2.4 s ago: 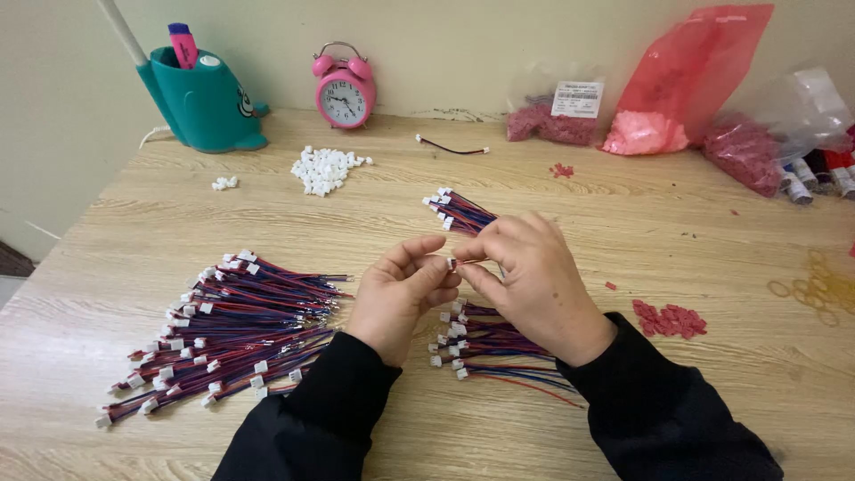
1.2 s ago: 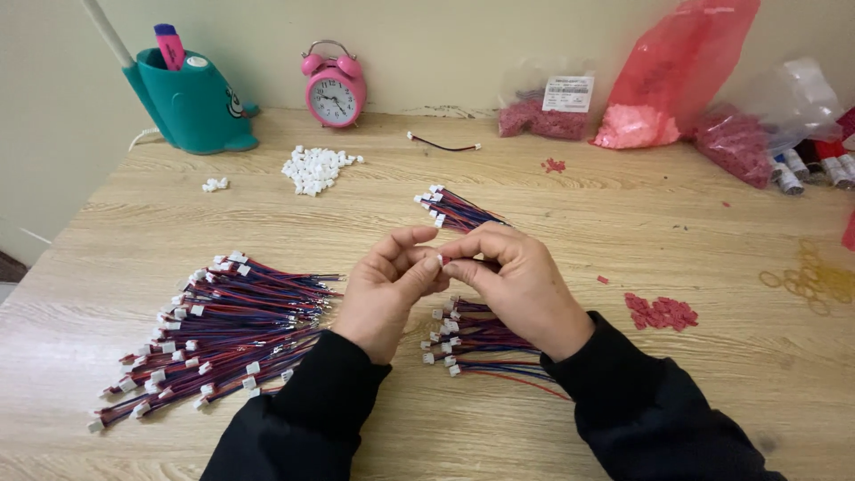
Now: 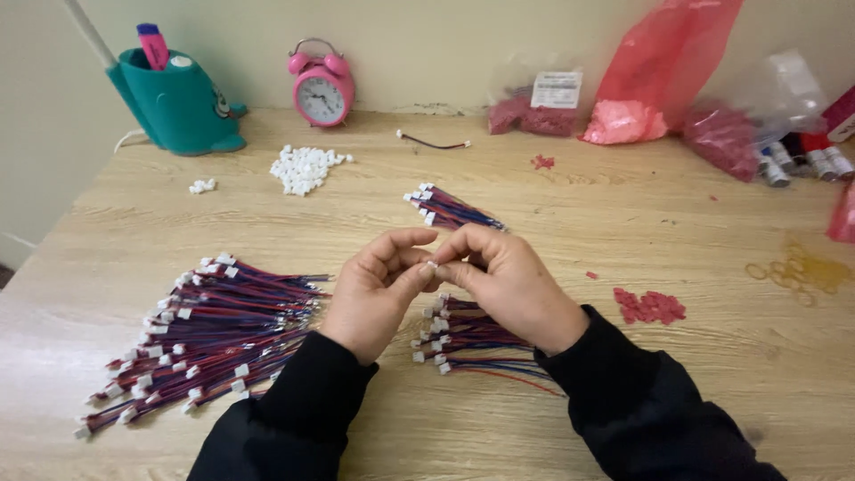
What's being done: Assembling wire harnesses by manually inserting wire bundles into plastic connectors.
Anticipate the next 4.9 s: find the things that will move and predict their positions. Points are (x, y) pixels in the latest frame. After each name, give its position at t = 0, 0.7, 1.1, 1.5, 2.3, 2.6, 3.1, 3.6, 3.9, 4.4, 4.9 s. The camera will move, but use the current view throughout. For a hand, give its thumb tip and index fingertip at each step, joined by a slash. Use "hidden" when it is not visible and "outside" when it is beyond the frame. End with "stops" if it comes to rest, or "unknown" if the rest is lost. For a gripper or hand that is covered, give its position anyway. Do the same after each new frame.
red-blue wire harness with white connector: hidden hidden (454, 225) (459, 226) (436, 250) (443, 259) (452, 269) (449, 273) (453, 270) (448, 275) (451, 280)
small red plastic clip: hidden hidden hidden hidden (467, 259) (450, 275) hidden hidden hidden hidden hidden
left hand: (434, 268)/(434, 236) (406, 234)/(409, 218) (435, 224)/(432, 204) (427, 212)/(427, 204) (428, 264)/(426, 243) (435, 265)/(440, 249) (439, 268)/(438, 252) (439, 270)/(436, 250) (436, 271)/(435, 252) (437, 272)/(431, 249) (450, 279)/(445, 250)
right hand: (429, 270)/(429, 260) (503, 247)/(504, 242) (501, 243)/(505, 243) (536, 200)/(527, 199) (463, 270)/(458, 249) (449, 269)/(442, 258) (450, 267)/(439, 262) (450, 274)/(439, 265) (451, 273)/(444, 262) (449, 278)/(440, 268) (456, 283)/(450, 274)

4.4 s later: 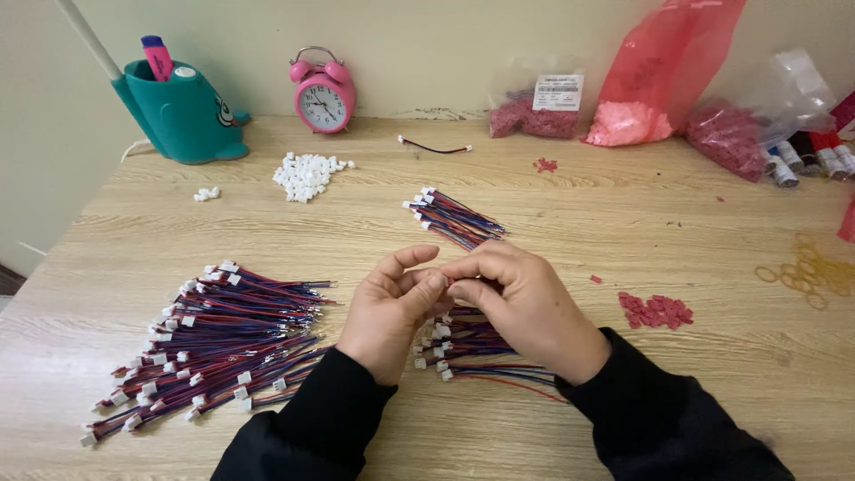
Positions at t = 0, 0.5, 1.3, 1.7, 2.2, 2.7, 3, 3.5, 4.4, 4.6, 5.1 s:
red-blue wire harness with white connector: hidden hidden (460, 243) (468, 242) (460, 253) (448, 266) (435, 262) (430, 259) (449, 269) (446, 269) (438, 268)
left hand: (438, 279)/(432, 255) (451, 286)/(446, 256) (418, 232)/(421, 221) (434, 227)/(438, 220) (425, 246)/(425, 242) (431, 263)/(430, 250) (426, 259)/(423, 249) (422, 257)/(417, 249) (430, 266)/(426, 246) stops
right hand: (449, 285)/(440, 275) (457, 290)/(450, 281) (575, 251)/(570, 243) (604, 277)/(603, 274) (591, 272)/(602, 277) (480, 285)/(465, 264) (443, 277)/(434, 265) (443, 283)/(430, 266) (440, 270)/(427, 264) (437, 273)/(428, 261) (434, 271)/(422, 266)

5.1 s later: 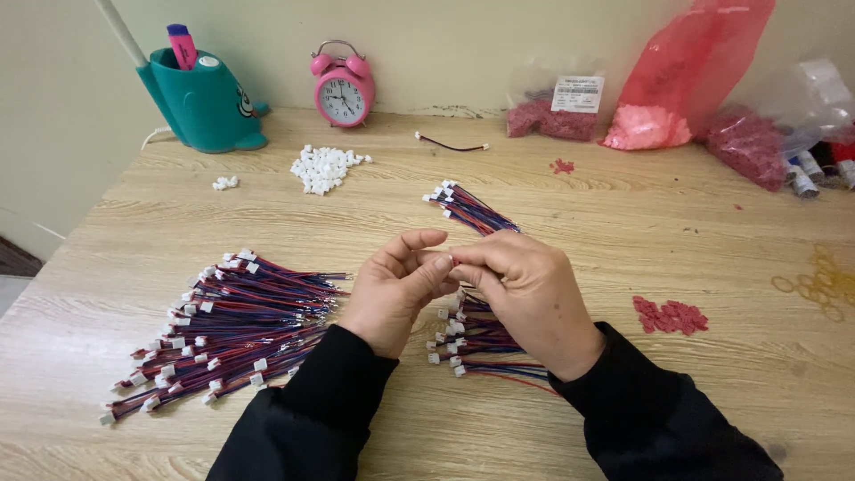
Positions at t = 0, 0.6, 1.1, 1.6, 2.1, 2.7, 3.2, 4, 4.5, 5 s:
red-blue wire harness with white connector: hidden hidden hidden hidden (478, 233) (487, 220) (452, 209) (413, 231) (414, 238) (453, 257)
tangled red-blue wires with white connectors: hidden hidden hidden (490, 227) (502, 243) (501, 244) (501, 241) (471, 246) (470, 228) (466, 221)
left hand: (445, 259)/(440, 237) (453, 269)/(447, 234) (470, 281)/(460, 227) (436, 227)/(439, 210) (458, 222)/(460, 216) (473, 231)/(469, 225) (433, 204)/(424, 203) (395, 235)/(396, 213) (389, 239)/(386, 230) (432, 261)/(436, 249)
right hand: (453, 264)/(442, 259) (456, 270)/(447, 264) (461, 275)/(457, 266) (516, 269)/(504, 266) (642, 299)/(644, 301) (622, 307)/(623, 301) (639, 276)/(635, 280) (489, 247)/(484, 235) (484, 231)/(481, 223) (480, 265)/(475, 252)

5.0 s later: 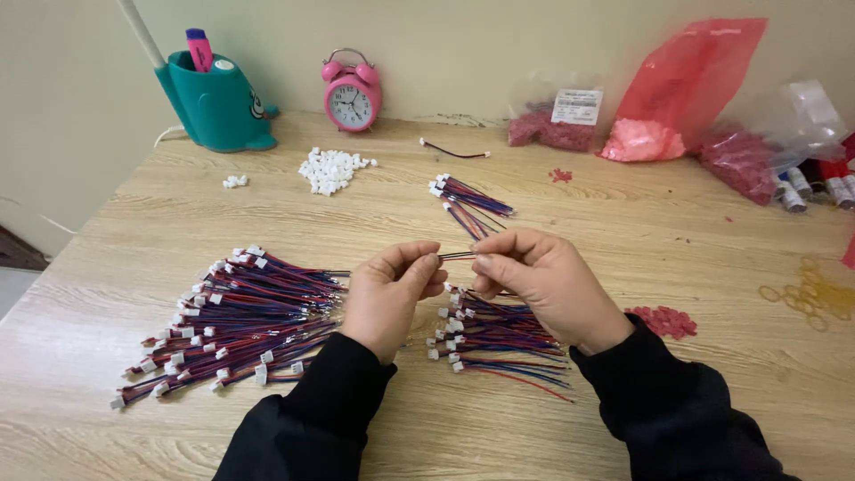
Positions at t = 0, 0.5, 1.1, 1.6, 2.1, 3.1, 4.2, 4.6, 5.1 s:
red-blue wire harness with white connector: (454, 255) (456, 266) (458, 272) (460, 281) (463, 282) (460, 289) hidden hidden hidden
small red plastic clip: (480, 258) (472, 266) (458, 276) hidden hidden hidden hidden hidden hidden
left hand: (434, 259)/(437, 248) (444, 266)/(448, 256) (450, 271)/(446, 249) (448, 276)/(447, 250) (450, 280)/(449, 254) (463, 291)/(462, 256) (443, 229)/(446, 227) (444, 227)/(445, 224) (438, 244)/(443, 241)
right hand: (480, 263)/(475, 251) (464, 278)/(466, 255) (458, 276)/(454, 271) (454, 284)/(447, 275) (455, 285)/(447, 276) (455, 295)/(451, 284) (624, 314)/(632, 313) (620, 288)/(627, 290) (506, 268)/(497, 248)

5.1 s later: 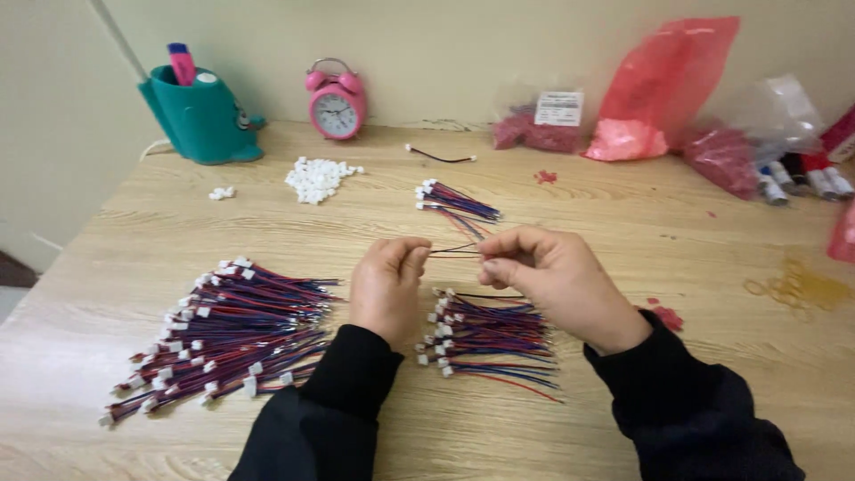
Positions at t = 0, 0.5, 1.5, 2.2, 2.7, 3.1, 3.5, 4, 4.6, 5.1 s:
red-blue wire harness with white connector: (450, 251) (447, 266) (444, 286) (456, 287) (454, 288) hidden hidden hidden hidden hidden
red-blue wire harness with white connector: hidden hidden hidden hidden hidden (459, 210) (457, 216) (447, 222) (438, 234) (449, 246)
left hand: (421, 248)/(426, 245) (435, 264)/(434, 245) (439, 279)/(438, 245) (449, 280)/(445, 240) (453, 279)/(448, 241) (412, 212)/(413, 198) (424, 209)/(423, 205) (420, 228)/(416, 224) (417, 254)/(418, 241) (427, 260)/(431, 245)
right hand: (487, 270)/(479, 250) (439, 269)/(439, 262) (439, 284)/(431, 276) (446, 278)/(445, 273) (455, 279)/(449, 273) (537, 274)/(525, 271) (624, 315)/(622, 311) (615, 317)/(618, 317) (639, 293)/(627, 287) (580, 270)/(568, 264)

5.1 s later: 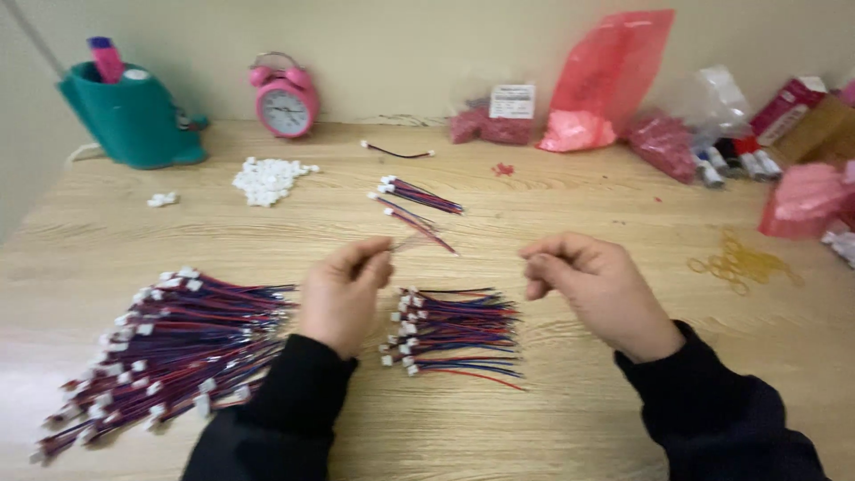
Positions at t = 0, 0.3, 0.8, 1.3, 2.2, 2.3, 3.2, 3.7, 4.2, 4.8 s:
red-blue wire harness with white connector: (407, 243) (405, 249) (405, 257) (416, 256) (412, 261) (411, 261) (412, 275) (407, 270) (409, 268) (418, 266)
left hand: (385, 259)/(388, 244) (389, 253)/(391, 241) (393, 255)/(393, 243) (397, 256)/(397, 240) (397, 260)/(396, 240) (396, 259)/(396, 238) (414, 272)/(417, 247) (401, 266)/(400, 235) (397, 264)/(398, 237) (395, 260)/(397, 242)
right hand: (535, 260)/(524, 254) (425, 247)/(418, 245) (411, 269)/(408, 249) (405, 261)/(405, 249) (402, 261)/(397, 252) (401, 262)/(395, 252) (412, 268)/(410, 269) (406, 271)/(398, 267) (411, 264)/(404, 262) (410, 270)/(398, 257)

